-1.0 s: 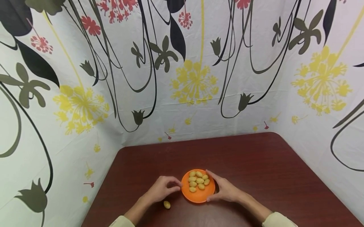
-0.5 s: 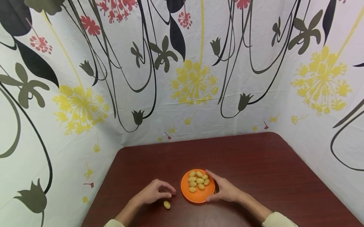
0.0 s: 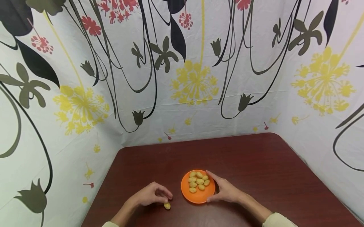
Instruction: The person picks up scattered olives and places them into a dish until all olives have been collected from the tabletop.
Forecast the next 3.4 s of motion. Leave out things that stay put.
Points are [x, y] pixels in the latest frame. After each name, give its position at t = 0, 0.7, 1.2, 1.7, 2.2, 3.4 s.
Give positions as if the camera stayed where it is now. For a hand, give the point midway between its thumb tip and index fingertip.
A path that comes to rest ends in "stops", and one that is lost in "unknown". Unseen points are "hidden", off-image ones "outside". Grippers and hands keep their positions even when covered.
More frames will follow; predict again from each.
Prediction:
yellow-green olive: [167, 206] [168, 206] [170, 203] [176, 194] [184, 189] [198, 193]
left hand: [173, 200] [172, 203] [173, 201] [179, 192] [188, 188] [202, 192]

